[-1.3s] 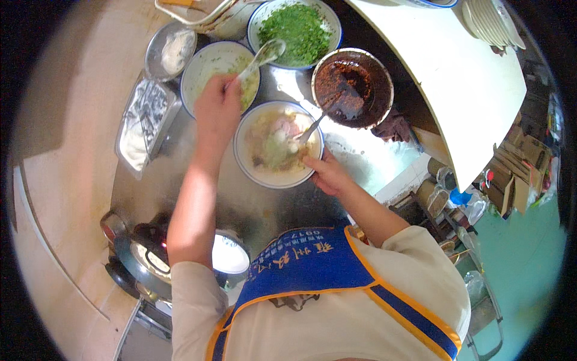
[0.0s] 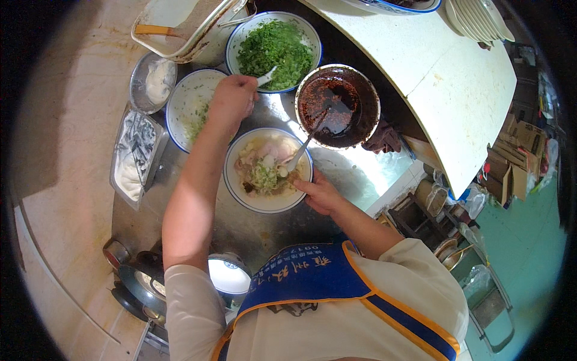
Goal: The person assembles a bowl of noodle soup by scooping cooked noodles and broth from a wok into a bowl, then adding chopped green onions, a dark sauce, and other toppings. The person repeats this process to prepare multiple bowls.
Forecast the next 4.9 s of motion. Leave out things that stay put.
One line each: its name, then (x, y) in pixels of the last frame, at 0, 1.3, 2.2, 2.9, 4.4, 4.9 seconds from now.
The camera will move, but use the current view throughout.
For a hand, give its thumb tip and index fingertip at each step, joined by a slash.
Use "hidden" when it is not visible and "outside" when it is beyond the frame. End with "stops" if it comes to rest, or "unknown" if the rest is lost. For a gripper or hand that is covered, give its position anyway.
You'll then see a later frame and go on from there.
small serving spoon: (265, 79) (244, 170) (266, 74) (232, 147) hidden hidden
large steel ladle: (151, 261) (151, 261) (151, 261) (151, 261) (159, 305) (152, 345)
left hand: (254, 81)/(256, 85) (225, 198)/(225, 190) (249, 78)/(246, 77) (212, 173)/(213, 170) (197, 311)/(198, 313) (190, 337)/(188, 336)
right hand: (295, 182)/(294, 162) (294, 180)/(296, 158) (294, 182)/(296, 159) (294, 179)/(296, 157) (227, 296)/(222, 288) (187, 350)/(178, 341)

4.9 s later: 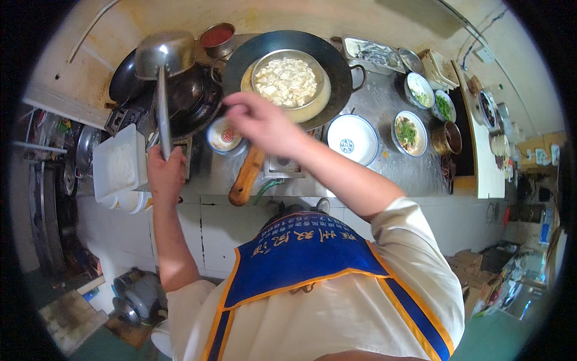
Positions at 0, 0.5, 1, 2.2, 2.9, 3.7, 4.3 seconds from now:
large steel ladle: (164, 63) (317, 40) (356, 53) (370, 84) (407, 83) (476, 147) (474, 152)
strainer with wooden handle: (284, 85) (286, 87) (269, 61) (255, 73) (295, 89) (288, 89) (288, 89)
left hand: (180, 151)/(174, 149) (252, 160)/(265, 156) (229, 164)/(245, 143) (216, 179)/(227, 162) (256, 169)/(268, 162) (302, 182)/(304, 179) (322, 181)/(323, 180)
right hand: (230, 121)/(231, 104) (330, 112)/(330, 107) (357, 112)/(359, 108) (370, 135)/(366, 140) (398, 138)/(393, 139) (436, 178)/(434, 177) (437, 185)/(437, 186)

